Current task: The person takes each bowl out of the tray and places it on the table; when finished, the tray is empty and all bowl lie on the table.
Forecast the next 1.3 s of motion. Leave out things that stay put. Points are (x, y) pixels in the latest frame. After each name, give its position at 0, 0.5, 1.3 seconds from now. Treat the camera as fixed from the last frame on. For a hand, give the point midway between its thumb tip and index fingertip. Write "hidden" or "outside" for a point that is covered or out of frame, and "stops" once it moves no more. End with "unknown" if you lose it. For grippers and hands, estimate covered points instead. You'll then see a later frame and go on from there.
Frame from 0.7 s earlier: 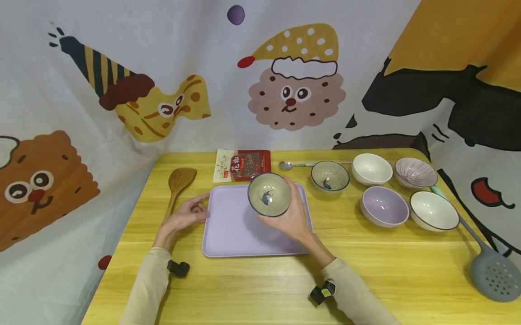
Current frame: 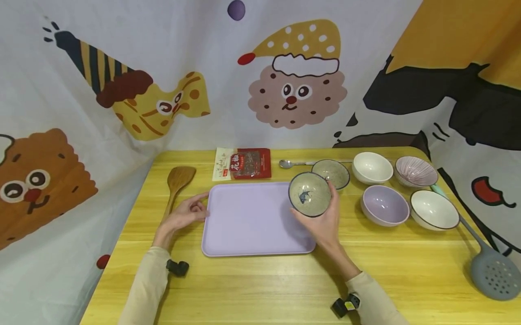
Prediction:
beige bowl with dark rim and blue motif: (310, 195) (329, 202) (339, 213)
right hand: (313, 197) (332, 204) (344, 214)

